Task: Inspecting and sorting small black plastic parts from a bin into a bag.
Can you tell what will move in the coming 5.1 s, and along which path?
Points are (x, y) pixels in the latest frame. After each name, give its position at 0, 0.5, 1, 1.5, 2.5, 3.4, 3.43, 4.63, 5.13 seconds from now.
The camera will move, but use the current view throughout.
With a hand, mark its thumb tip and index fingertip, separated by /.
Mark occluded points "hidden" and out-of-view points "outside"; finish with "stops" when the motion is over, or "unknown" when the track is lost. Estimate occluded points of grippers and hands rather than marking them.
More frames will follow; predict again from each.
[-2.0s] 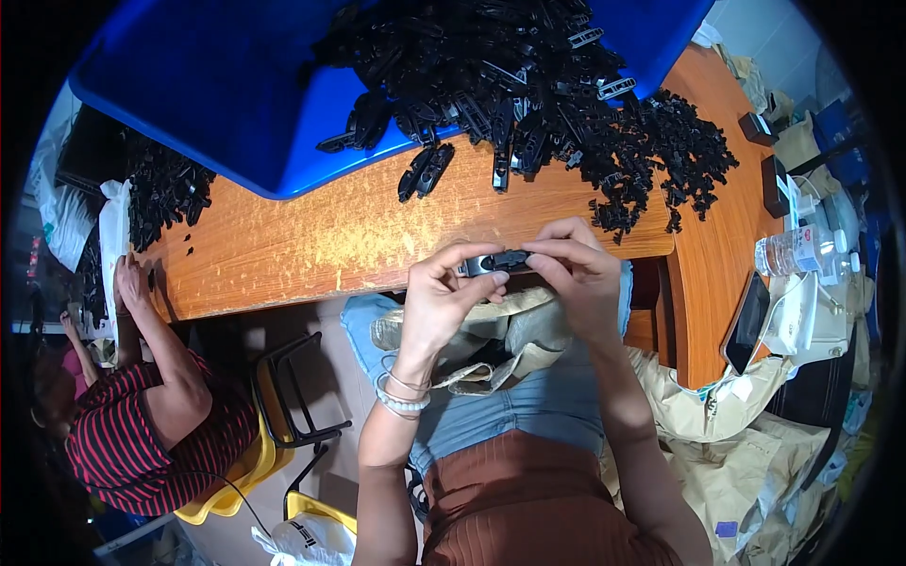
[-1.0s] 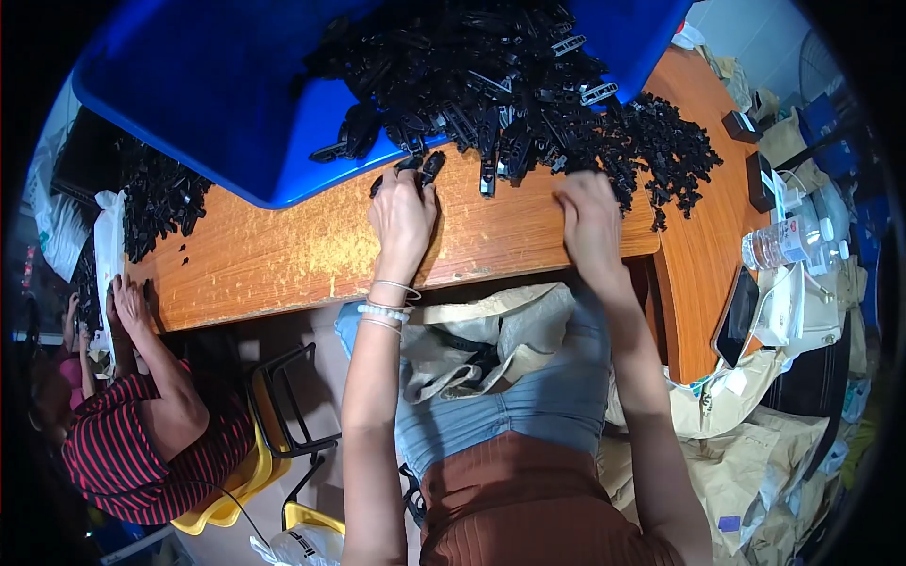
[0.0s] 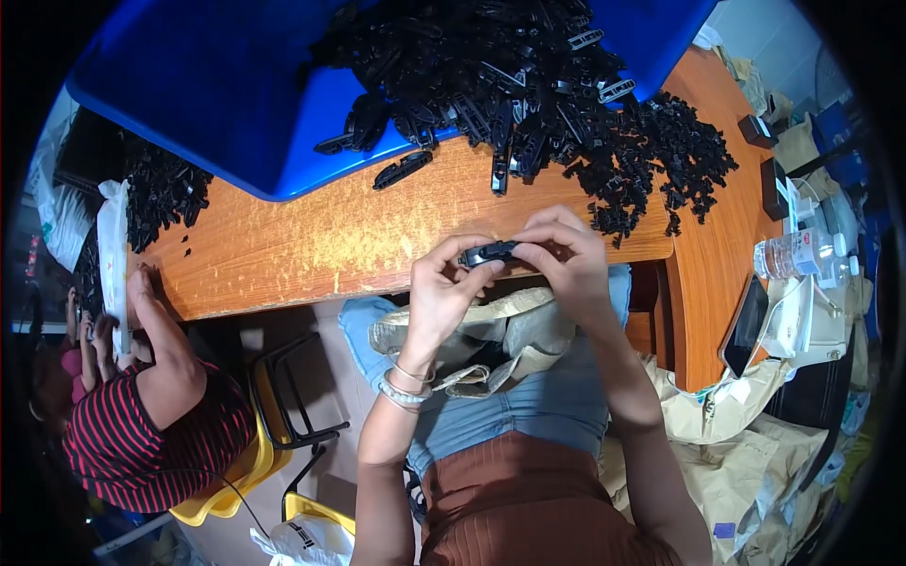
black oblong plastic housing: (402, 168) (402, 168) (402, 167) (460, 220) (496, 259) hidden hidden hidden hidden
black oblong plastic housing: (500, 168) (500, 168) (500, 168) (500, 168) (500, 168) (486, 178) (485, 184) (507, 260) hidden
left hand: (492, 265)/(488, 244) (494, 269)/(491, 250) (402, 177)/(391, 156) (465, 238)/(457, 231) (508, 264)/(506, 241) (493, 182)/(468, 179) (490, 188)/(466, 185) (506, 271)/(506, 249) (515, 179)/(501, 171)
right hand: (521, 250)/(517, 240) (516, 267)/(508, 248) (560, 236)/(552, 227) (572, 169)/(573, 162) (532, 259)/(520, 247) (578, 192)/(582, 187) (576, 192)/(580, 186) (523, 271)/(516, 251) (596, 230)/(599, 228)

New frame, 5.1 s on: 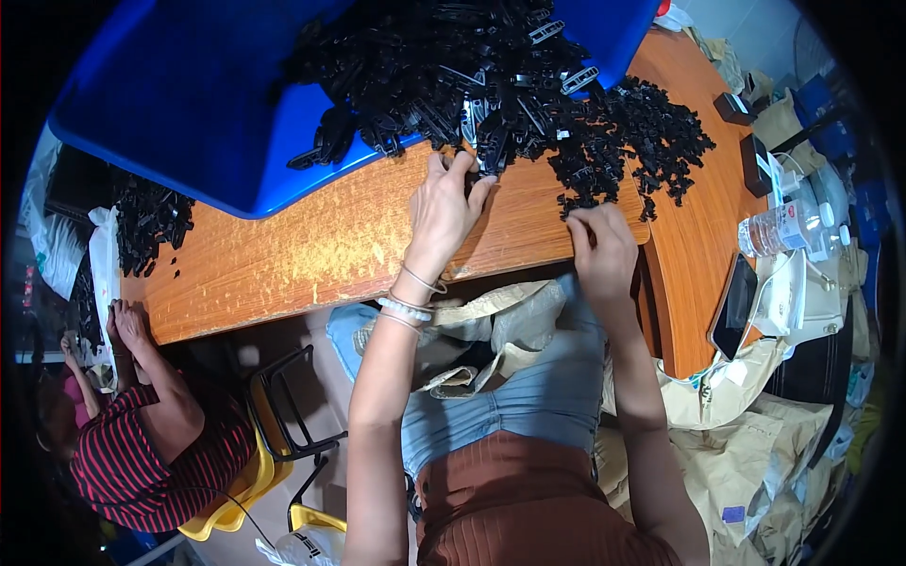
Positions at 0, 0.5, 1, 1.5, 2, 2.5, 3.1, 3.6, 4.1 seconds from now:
black oblong plastic housing: (471, 171) (455, 215) (481, 251) (488, 257) hidden hidden hidden hidden hidden
black oblong plastic housing: hidden hidden hidden hidden hidden (463, 180) (490, 252) (494, 265) hidden
small black plastic clip: (569, 214) (531, 206) (494, 245) hidden hidden hidden hidden hidden hidden
small black plastic clip: hidden hidden (560, 202) (560, 202) (560, 202) (534, 204) (504, 245) hidden hidden
left hand: (484, 178)/(470, 171) (465, 231)/(455, 213) (490, 260)/(488, 239) (491, 264)/(491, 245) (504, 219)/(498, 219) (467, 189)/(450, 178) (497, 262)/(491, 240) (495, 274)/(496, 256) (354, 119)/(328, 97)
right hand: (570, 222)/(572, 220) (543, 218)/(542, 209) (512, 248)/(508, 244) (515, 254)/(512, 232) (524, 308)/(512, 296) (541, 198)/(533, 186) (524, 246)/(516, 234) (520, 266)/(513, 247) (535, 285)/(530, 277)

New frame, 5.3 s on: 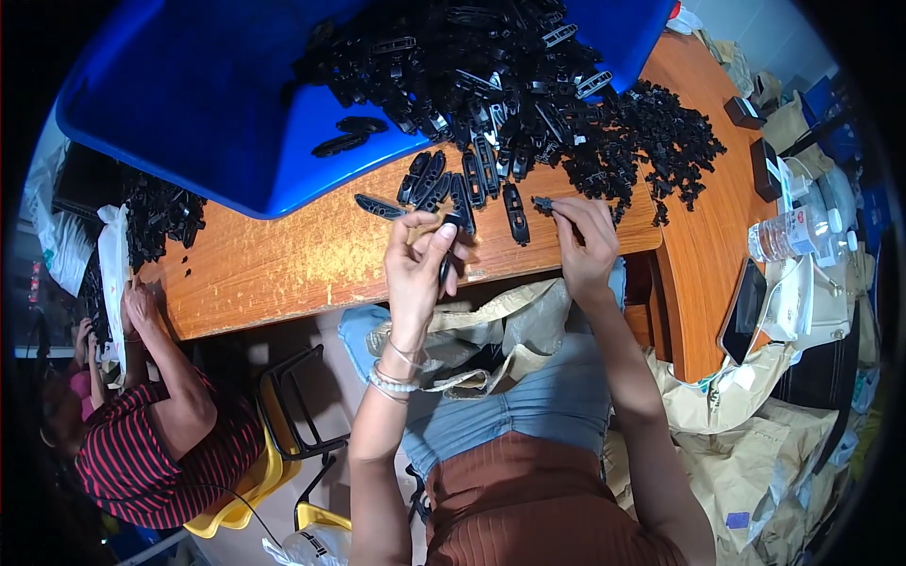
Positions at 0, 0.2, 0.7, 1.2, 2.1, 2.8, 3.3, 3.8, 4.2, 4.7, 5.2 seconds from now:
black oblong plastic housing: (447, 248) (466, 248) (496, 253) (499, 265) hidden hidden hidden hidden hidden hidden hidden
black oblong plastic housing: (378, 207) (378, 207) (378, 207) (378, 207) (370, 210) (520, 266) (508, 284) (524, 319) hidden hidden hidden
black oblong plastic housing: (515, 214) (515, 214) (515, 214) (515, 214) (515, 214) (515, 214) (515, 214) (515, 214) (514, 219) (529, 267) (525, 292)
small black plastic clip: (544, 205) (546, 199) (511, 245) hidden hidden hidden hidden hidden hidden hidden hidden
small black plastic clip: hidden hidden (547, 214) (547, 214) (547, 215) (523, 255) (516, 280) hidden hidden hidden hidden
small black plastic clip: hidden hidden hidden hidden hidden hidden (567, 236) (567, 236) (565, 234) (543, 263) hidden
left hand: (443, 225)/(434, 219) (451, 232)/(465, 223) (498, 266)/(492, 235) (505, 273)/(500, 253) (371, 212)/(366, 191) (508, 281)/(504, 242) (509, 292)/(498, 269) (520, 280)/(520, 271) (515, 229)/(493, 226) (530, 282)/(528, 261) (523, 297)/(529, 280)
right hand: (560, 213)/(559, 204) (563, 208)/(563, 201) (534, 246)/(529, 237) (528, 266)/(521, 242) (540, 206)/(539, 197) (543, 258)/(537, 241) (546, 281)/(542, 266) (545, 325)/(533, 308) (577, 232)/(573, 222) (556, 265)/(555, 251) (546, 299)/(537, 279)

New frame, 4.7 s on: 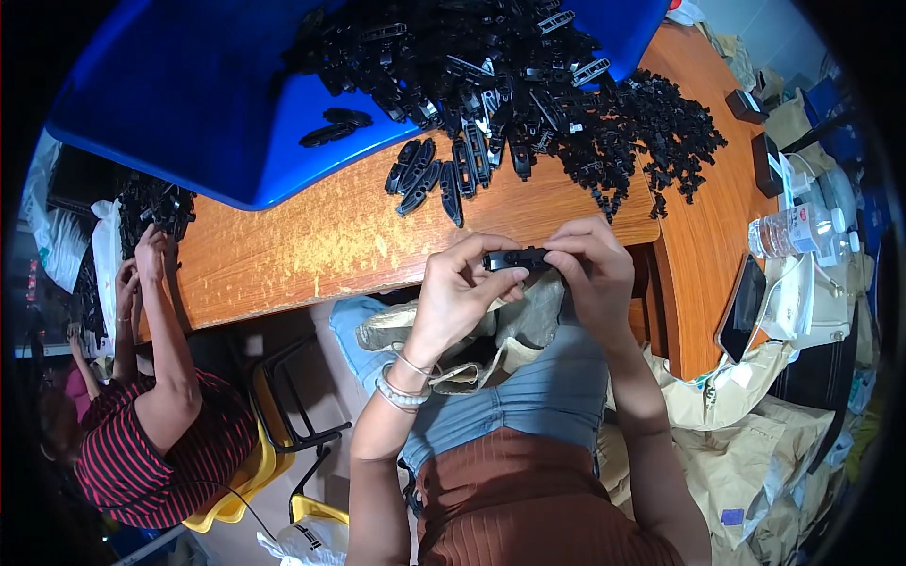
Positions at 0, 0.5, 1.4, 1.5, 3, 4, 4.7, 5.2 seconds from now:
black oblong plastic housing: (518, 260) (515, 286) hidden hidden hidden hidden hidden hidden
black oblong plastic housing: (450, 194) (450, 194) (456, 223) (459, 227) hidden hidden hidden hidden
black oblong plastic housing: (419, 188) (419, 188) (419, 188) (419, 188) (426, 194) (496, 266) hidden hidden
black oblong plastic housing: (463, 167) (463, 167) (463, 167) (463, 167) (463, 167) (463, 167) (458, 160) (448, 208)
left hand: (520, 275)/(518, 254) (513, 291)/(519, 273) (460, 229)/(445, 213) (465, 235)/(451, 217) (419, 208)/(409, 193) (507, 272)/(502, 251) (468, 193)/(470, 167) (452, 214)/(452, 194)
right hand: (547, 258)/(546, 243) (537, 293)/(528, 272) (567, 192)/(562, 180) (565, 196)/(558, 184) (586, 203)/(585, 192) (537, 268)/(532, 247) (557, 218)/(553, 208) (542, 193)/(534, 176)

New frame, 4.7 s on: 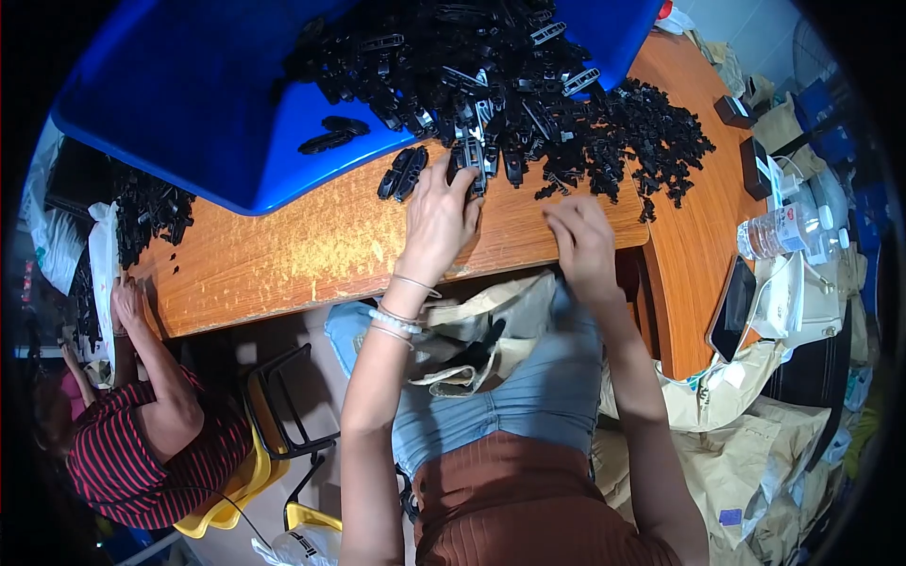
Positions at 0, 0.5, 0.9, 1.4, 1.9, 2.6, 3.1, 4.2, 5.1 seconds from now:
black oblong plastic housing: (457, 167) (448, 213) (481, 248) (483, 254) hidden hidden hidden hidden hidden
black oblong plastic housing: (476, 163) (476, 163) (476, 163) (476, 163) (473, 156) (492, 239) (510, 257) hidden hidden
black oblong plastic housing: (411, 173) (411, 173) (411, 173) (411, 173) (411, 173) (411, 173) (411, 173) (474, 231) (487, 249)
small black plastic clip: hidden (525, 208) (494, 240) hidden hidden hidden hidden hidden hidden
small black plastic clip: hidden hidden hidden hidden hidden hidden hidden (527, 211) (507, 244)
left hand: (466, 199)/(469, 173) (451, 218)/(450, 200) (487, 260)/(486, 233) (486, 263)/(490, 239) (480, 180)/(466, 158) (499, 251)/(498, 230) (513, 269)/(511, 252) (490, 245)/(476, 223) (497, 260)/(496, 241)
right hand: (552, 224)/(548, 214) (538, 199)/(529, 182) (517, 236)/(509, 226) (512, 259)/(507, 232) (560, 233)/(560, 227) (536, 243)/(537, 230) (532, 268)/(523, 244) (536, 225)/(531, 206) (523, 252)/(521, 234)

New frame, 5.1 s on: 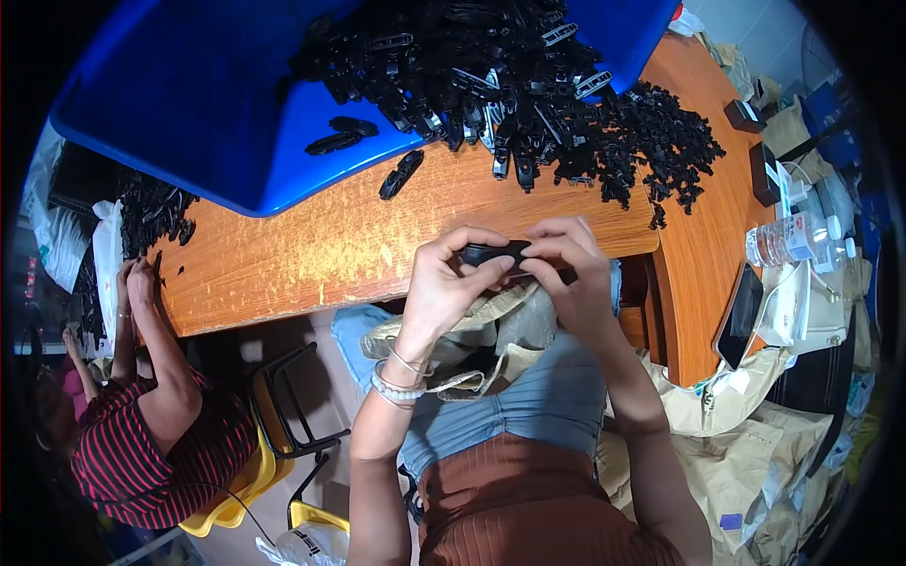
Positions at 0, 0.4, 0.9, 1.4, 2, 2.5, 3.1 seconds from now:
black oblong plastic housing: (497, 256) (523, 284) hidden hidden hidden hidden hidden
black oblong plastic housing: (401, 173) (401, 173) (428, 189) (504, 251) (526, 287) (514, 282) hidden
small black plastic clip: hidden hidden (579, 181) (529, 246) (522, 275) hidden hidden
left hand: (506, 267)/(506, 247) (506, 272)/(512, 257) (425, 197)/(414, 191) (500, 264)/(499, 242) (522, 295)/(519, 258) (519, 293)/(515, 274) (475, 239)/(468, 222)
right hand: (532, 259)/(531, 241) (541, 294)/(530, 280) (590, 187)/(593, 180) (555, 253)/(555, 241) (546, 278)/(539, 265) (538, 297)/(532, 271) (552, 295)/(543, 287)

